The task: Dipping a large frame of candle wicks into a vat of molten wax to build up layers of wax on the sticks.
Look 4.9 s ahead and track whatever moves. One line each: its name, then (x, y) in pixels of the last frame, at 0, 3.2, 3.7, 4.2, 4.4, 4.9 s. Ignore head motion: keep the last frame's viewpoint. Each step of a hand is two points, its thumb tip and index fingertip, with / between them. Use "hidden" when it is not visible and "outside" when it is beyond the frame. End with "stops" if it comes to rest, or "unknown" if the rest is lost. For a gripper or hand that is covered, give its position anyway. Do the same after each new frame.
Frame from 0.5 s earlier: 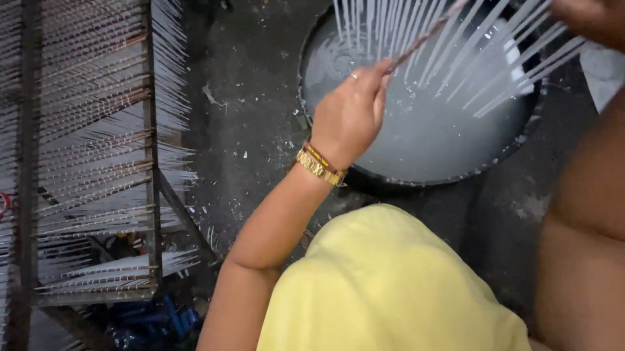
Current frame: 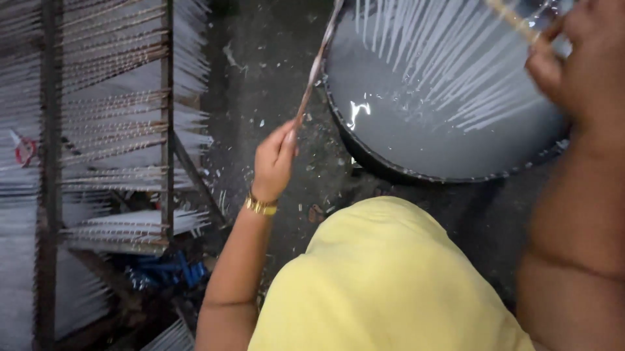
thin wax-coated stick: (312, 78) (336, 189) (197, 267) (91, 326) (72, 329) (52, 325)
bunch of rods with hanging candle wicks: (459, 49) hidden hidden (16, 186) outside outside
left hand: (290, 135)/(301, 120) (319, 198)/(325, 194) (192, 297)/(199, 285) (122, 345)/(121, 334) outside/(95, 343) (66, 350)/(67, 339)

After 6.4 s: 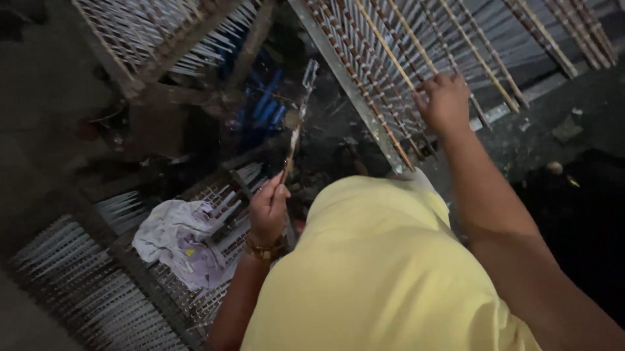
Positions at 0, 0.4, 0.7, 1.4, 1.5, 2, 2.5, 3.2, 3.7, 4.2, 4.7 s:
thin wax-coated stick: (295, 138) (310, 134) (311, 135) (312, 141) (312, 140) (307, 148) (303, 148) stops
bunch of rods with hanging candle wicks: (400, 54) (413, 68) (410, 70) (412, 68) (408, 62) (396, 58) stops
bunch of rods with hanging candle wicks: (474, 51) (474, 51) (474, 51) (474, 51) (474, 51) (500, 47) (492, 45) (456, 22) (431, 34) (437, 29) (433, 26)
left hand: (281, 186)/(284, 171) (292, 181)/(296, 166) (291, 184)/(295, 168) (292, 188)/(297, 172) (293, 187)/(298, 171) (291, 193)/(295, 177) (289, 194)/(292, 178) (282, 192)/(288, 182) (282, 194)/(285, 176) stops
right hand: (418, 93)/(423, 90) (443, 124)/(444, 113) (435, 125)/(436, 114) (449, 122)/(456, 119) (450, 121)/(459, 117) (460, 76)/(465, 66) (459, 75)/(467, 65) (444, 74)/(459, 65) (458, 68)/(469, 70) (485, 59)/(491, 51) (486, 60)/(488, 56)

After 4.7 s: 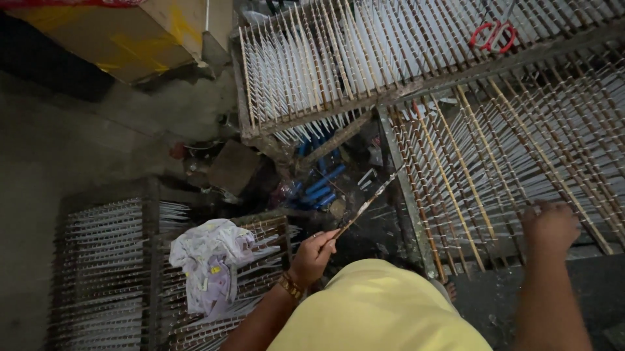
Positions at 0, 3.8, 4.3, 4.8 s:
thin wax-coated stick: (359, 212) outside outside hidden
left hand: (332, 241)/(339, 229) outside outside unknown

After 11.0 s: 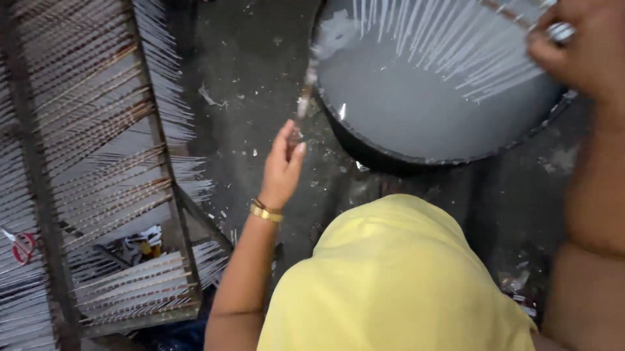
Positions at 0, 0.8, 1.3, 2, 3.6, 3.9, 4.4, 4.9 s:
thin wax-coated stick: (304, 105) (319, 118) (305, 136) (440, 62) (430, 85) (395, 126) (475, 63) (423, 74)
bunch of rods with hanging candle wicks: hidden (443, 28) (415, 40) outside hidden outside outside (475, 19)
left hand: (302, 145)/(292, 119) (317, 155)/(320, 146) (299, 173)/(305, 163) (395, 103)/(403, 85) (403, 104)/(403, 103) (363, 146)/(365, 154) (419, 106)/(423, 83) (384, 119)/(392, 98)

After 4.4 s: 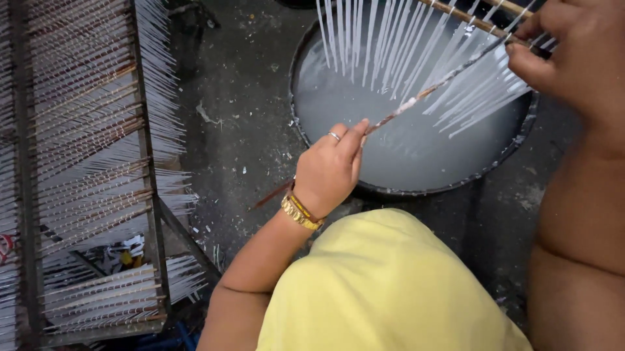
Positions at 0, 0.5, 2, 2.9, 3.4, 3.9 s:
thin wax-coated stick: (405, 107) (364, 114) (353, 113) (417, 120) (439, 119) (369, 172)
bunch of rods with hanging candle wicks: (435, 49) (422, 67) (431, 46) hidden hidden (425, 68)
left hand: (360, 140)/(363, 121) (330, 150)/(338, 132) (322, 143)/(332, 129) (378, 146)/(385, 135) (411, 142)/(416, 131) (341, 191)/(346, 192)
right hand: (513, 46)/(526, 35) (477, 79)/(484, 71) (523, 26)/(535, 15) unknown

